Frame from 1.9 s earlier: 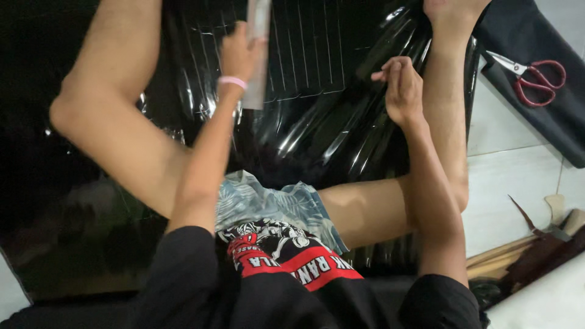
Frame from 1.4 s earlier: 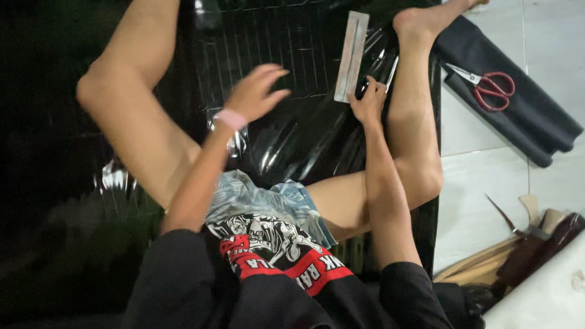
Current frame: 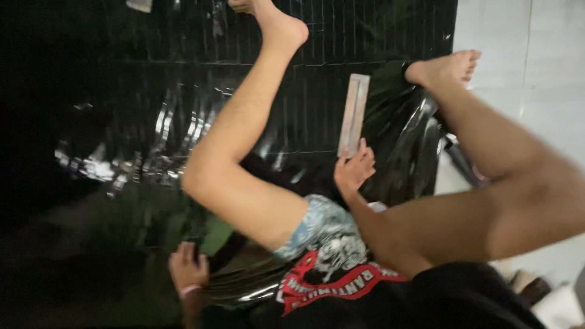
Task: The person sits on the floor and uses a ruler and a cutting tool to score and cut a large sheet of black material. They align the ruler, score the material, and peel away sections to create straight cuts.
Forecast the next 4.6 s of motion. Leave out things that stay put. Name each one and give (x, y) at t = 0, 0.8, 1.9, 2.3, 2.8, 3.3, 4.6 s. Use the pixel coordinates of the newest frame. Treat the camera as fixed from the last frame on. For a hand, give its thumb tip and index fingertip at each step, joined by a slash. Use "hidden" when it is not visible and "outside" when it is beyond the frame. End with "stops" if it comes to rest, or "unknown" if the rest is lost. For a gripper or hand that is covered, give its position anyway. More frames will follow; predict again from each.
flat rectangular ruler with center slot: (353, 115) (342, 135) (345, 123) (346, 124) (342, 124) (339, 124) (341, 130)
left hand: (202, 252)/(189, 240) (312, 149)/(306, 132) (332, 162)/(334, 122) (332, 164)/(335, 122) (327, 160)/(339, 115) (329, 164)/(344, 108) (330, 164)/(344, 110)
right hand: (345, 150)/(363, 140) (349, 177)/(363, 135) (345, 172)/(355, 136) (346, 171)/(356, 135) (407, 115)/(402, 109) (371, 93)/(363, 87) (375, 173)/(367, 171)

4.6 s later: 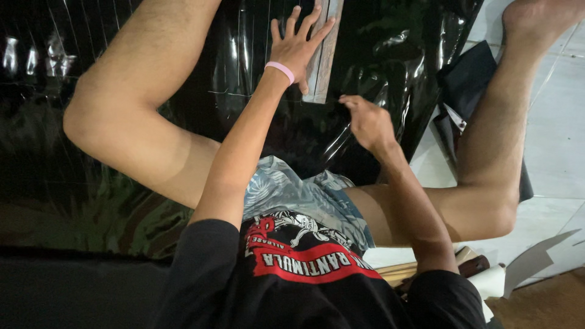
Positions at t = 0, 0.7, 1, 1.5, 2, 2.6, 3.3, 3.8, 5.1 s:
flat rectangular ruler with center slot: (324, 48) (340, 41) (352, 42) (349, 43) (349, 43) (347, 44) (348, 44) (343, 41) (369, 44)
thin metal scoring tool: hidden hidden (362, 72) (369, 71) (374, 59) outside hidden hidden (386, 71)
left hand: (305, 92)/(332, 18) (318, 96)/(341, 26) (330, 98)/(354, 33) (327, 99)/(351, 33) (327, 98)/(351, 33) (326, 100)/(352, 35) (327, 97)/(353, 32) (326, 98)/(338, 20) (345, 101)/(372, 40)
right hand: (355, 106)/(346, 104) (362, 105)/(350, 92) (380, 83)/(373, 74) (386, 78)/(379, 71) (392, 65)/(382, 59) (382, 8)/outside (374, 102)/(361, 98) (357, 83)/(345, 70) (404, 74)/(396, 69)

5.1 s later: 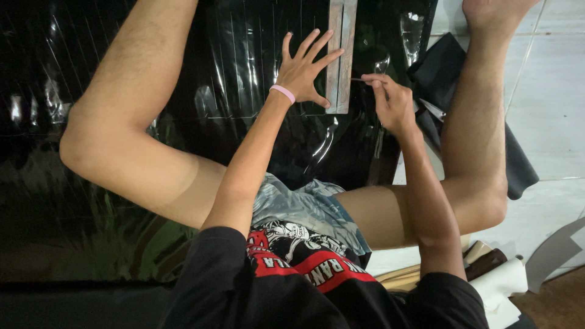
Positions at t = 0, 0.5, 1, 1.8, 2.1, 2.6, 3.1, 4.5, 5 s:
flat rectangular ruler with center slot: (341, 55) (338, 55) (338, 55) (343, 52) (351, 54) (360, 54) (361, 55) (360, 57) (365, 59)
thin metal scoring tool: (359, 80) outside (337, 118) hidden hidden (381, 66) (385, 62) hidden hidden
left hand: (326, 112)/(343, 51) (324, 112)/(339, 49) (325, 107)/(339, 46) (331, 108)/(336, 39) (336, 110)/(356, 46) (346, 110)/(365, 49) (347, 108)/(367, 47) (344, 108)/(367, 37) (349, 106)/(373, 34)
right hand: (376, 81)/(368, 77) (373, 12)/(370, 2) (356, 127)/(343, 118) (361, 86)/(350, 74) (384, 87)/(372, 75) (397, 76)/(390, 67) (399, 71)/(393, 62) (389, 24)/(387, 11) (370, 123)/(362, 117)

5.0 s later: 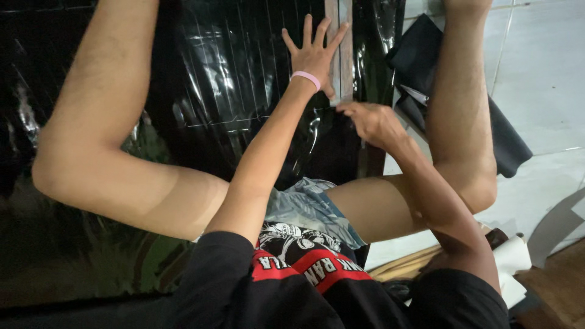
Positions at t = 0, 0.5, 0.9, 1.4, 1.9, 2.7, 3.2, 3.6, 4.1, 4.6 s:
flat rectangular ruler with center slot: (341, 49) (341, 49) (338, 47) (349, 44) (347, 45) (346, 46) (350, 44) (349, 44) (350, 46) (321, 68)
thin metal scoring tool: hidden hidden hidden (383, 40) (375, 47) hidden hidden hidden (358, 1) (368, 81)
left hand: (331, 99)/(345, 23) (333, 99)/(345, 24) (329, 100)/(330, 29) (336, 100)/(351, 37) (336, 99)/(351, 34) (337, 98)/(350, 34) (340, 94)/(353, 29) (339, 93)/(353, 27) (342, 96)/(342, 22) (299, 120)/(323, 59)
right hand: (352, 113)/(343, 108) (383, 88)/(368, 85) (356, 65)/(343, 55) (406, 40)/(392, 38) (396, 48)/(388, 44) outside (380, 106)/(371, 99) (369, 100)/(358, 95) (371, 16)/(364, 7) (379, 65)/(373, 66)

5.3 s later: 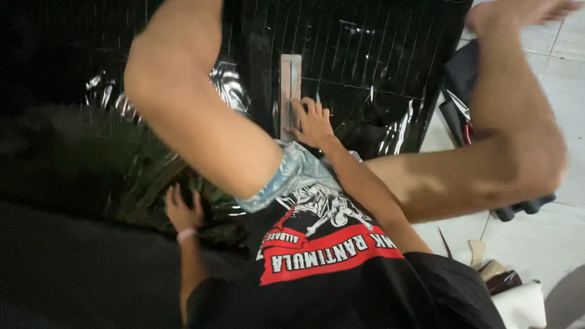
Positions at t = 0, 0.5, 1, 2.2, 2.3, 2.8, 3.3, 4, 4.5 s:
flat rectangular ruler with center slot: (291, 97) (284, 69) (241, 76) (238, 71) (238, 70) (239, 70) (240, 79) (240, 75) (236, 72)
thin metal scoring tool: (338, 115) (289, 119) hidden hidden hidden hidden hidden hidden hidden
left hand: (192, 191)/(176, 184) (186, 190)/(165, 181) (147, 166)/(132, 164) (220, 109)/(228, 52) (220, 110)/(228, 52) (220, 113)/(227, 50) (219, 99)/(246, 58) (221, 110)/(247, 56) (220, 113)/(244, 51)
right hand: (291, 132)/(295, 98) (280, 108)/(289, 80) (238, 115)/(249, 88) (231, 124)/(246, 85) (231, 124)/(246, 85) (232, 125)/(247, 86) (282, 57)/(277, 53) (243, 137)/(232, 127) (259, 113)/(246, 102)

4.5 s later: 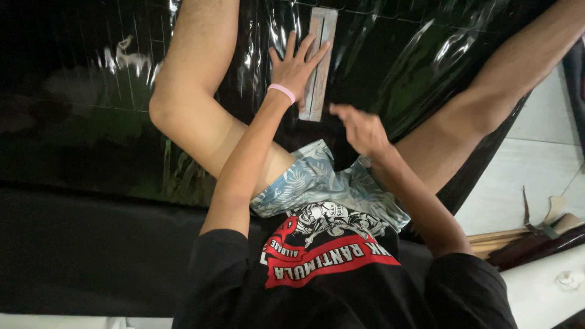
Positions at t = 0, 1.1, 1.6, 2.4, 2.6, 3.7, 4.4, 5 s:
flat rectangular ruler with center slot: (318, 64) (343, 72) (346, 69) (346, 67) (345, 68) (343, 65) (344, 69) (374, 80)
thin metal scoring tool: hidden (361, 89) (363, 87) (369, 77) hidden hidden hidden (401, 136)
left hand: (302, 107)/(328, 40) (324, 119)/(348, 61) (326, 117)/(351, 59) (326, 116)/(351, 56) (326, 117)/(351, 58) (324, 115)/(348, 55) (324, 116)/(341, 49) (351, 124)/(379, 68)
right hand: (348, 115)/(336, 105) (381, 95)/(372, 90) (382, 92)/(375, 88) (386, 83)/(380, 77) (393, 53)/(388, 44) (359, 138)/(345, 132) (372, 65)/(366, 51) (420, 160)/(416, 141)

